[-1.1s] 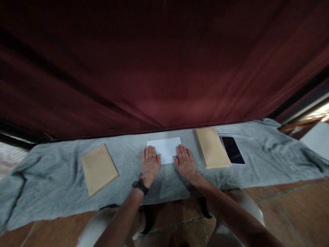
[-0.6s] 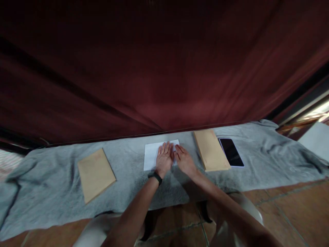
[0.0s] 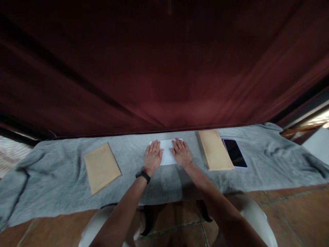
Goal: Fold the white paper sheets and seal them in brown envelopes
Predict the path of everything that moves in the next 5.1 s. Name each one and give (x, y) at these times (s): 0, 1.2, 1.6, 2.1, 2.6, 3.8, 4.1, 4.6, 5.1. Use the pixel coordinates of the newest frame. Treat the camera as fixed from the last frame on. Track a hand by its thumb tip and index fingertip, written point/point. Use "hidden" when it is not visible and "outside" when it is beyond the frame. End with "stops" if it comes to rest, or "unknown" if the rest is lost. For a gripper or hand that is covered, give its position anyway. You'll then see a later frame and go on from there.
white paper sheet: (167, 152) (167, 153) (163, 159) (167, 165) stops
left hand: (161, 151)/(159, 143) (158, 145)/(155, 146) (151, 174)/(148, 173) (158, 184)/(155, 181) (182, 161)/(180, 152) (167, 190)/(164, 174) (168, 191)/(165, 176) (188, 175)/(185, 164) (167, 184)/(162, 170)
right hand: (171, 150)/(173, 142) (181, 150)/(180, 144) (189, 160)/(184, 151) (176, 176)/(172, 165) (175, 177)/(173, 168) (179, 176)/(177, 163) (182, 180)/(179, 167) (180, 186)/(176, 174) (181, 194)/(178, 177)

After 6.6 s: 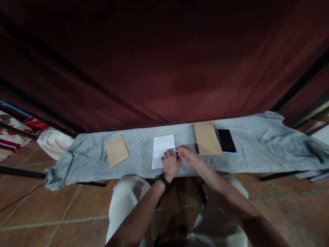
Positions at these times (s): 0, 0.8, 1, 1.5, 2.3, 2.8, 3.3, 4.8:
left hand: (178, 158)/(172, 150) (163, 157)/(163, 158) (162, 159)/(162, 158) (179, 157)/(177, 149) (176, 149)/(176, 142) (168, 146)/(168, 139) (164, 149)/(161, 142) (159, 160)/(159, 156)
right hand: (178, 149)/(176, 150) (185, 146)/(183, 140) (175, 158)/(173, 151) (176, 162)/(173, 153) (177, 160)/(176, 150) (170, 148)/(169, 142) (173, 145)/(175, 137) (177, 160)/(179, 151)

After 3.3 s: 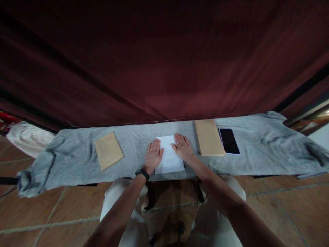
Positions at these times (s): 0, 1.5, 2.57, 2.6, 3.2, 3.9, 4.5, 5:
white paper sheet: (169, 153) (168, 153) (162, 151) (163, 151) (168, 153) (165, 154) (166, 155) (167, 151)
left hand: (162, 149)/(159, 141) (157, 162)/(157, 157) (168, 151)/(170, 149) (171, 152)/(173, 151) (154, 159)/(152, 155) (157, 164)/(154, 155) (156, 167)/(157, 169) (156, 155)/(156, 158)
right hand: (172, 145)/(174, 136) (177, 162)/(179, 151) (186, 154)/(184, 145) (187, 154)/(185, 145) (176, 169)/(173, 157) (179, 169)/(171, 168) (178, 162)/(179, 166) (178, 152)/(180, 155)

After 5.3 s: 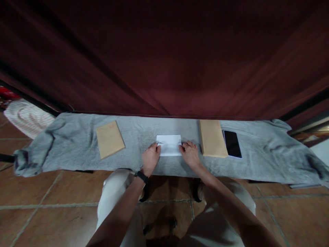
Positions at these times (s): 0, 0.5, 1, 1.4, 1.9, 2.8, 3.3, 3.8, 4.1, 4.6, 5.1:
white paper sheet: (169, 145) (170, 143) (170, 143) (169, 144) (169, 143) (169, 143) (169, 143) (169, 143) (169, 143) (169, 143) (171, 129)
left hand: (159, 147)/(158, 148) (159, 141)/(157, 141) (159, 139)/(158, 139) (159, 138)/(158, 140) (164, 143)/(164, 136) (170, 152)/(171, 143) (169, 146)/(167, 138) (164, 146)/(160, 137) (179, 154)/(178, 144) (180, 149)/(182, 146) (154, 130)/(156, 128)
right hand: (180, 146)/(182, 150) (180, 140)/(183, 145) (177, 142)/(177, 141) (171, 149)/(171, 141) (173, 148)/(175, 139) (172, 149)/(172, 140) (174, 148)/(177, 138) (179, 146)/(179, 138) (182, 144)/(178, 139) (183, 143)/(179, 139) (186, 137)/(178, 137)

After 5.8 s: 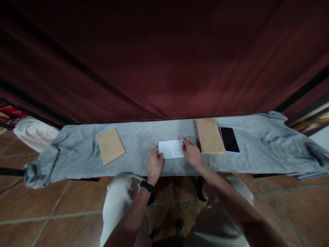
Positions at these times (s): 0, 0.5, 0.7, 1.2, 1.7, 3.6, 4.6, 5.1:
brown envelope: (112, 146) (112, 146) (112, 146) (112, 146) (112, 146) (136, 144) (159, 150) (161, 151)
left hand: (161, 154)/(159, 150) (162, 153)/(161, 149) (179, 152)/(176, 143) (171, 151)/(166, 142) (165, 152)/(161, 143) (152, 154)/(146, 158) (166, 163)/(161, 144) (166, 165)/(163, 141)
right hand: (184, 146)/(184, 138) (172, 155)/(171, 146) (173, 156)/(171, 146) (174, 153)/(174, 144) (182, 151)/(182, 142) (169, 152)/(168, 145) (177, 150)/(172, 149) (178, 151)/(174, 149)

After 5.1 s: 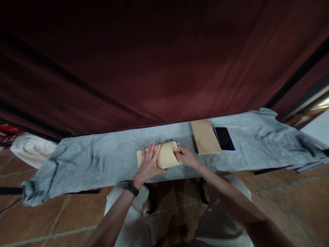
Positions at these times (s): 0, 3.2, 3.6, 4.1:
brown envelope: (158, 156) (154, 161) (143, 159) (134, 156)
left hand: (165, 169)/(160, 146) (161, 168)/(167, 152) (150, 163)/(154, 146) (144, 161)/(146, 141)
right hand: (175, 154)/(171, 153) (173, 162)/(170, 163) (174, 154)/(171, 151) (178, 151)/(175, 146)

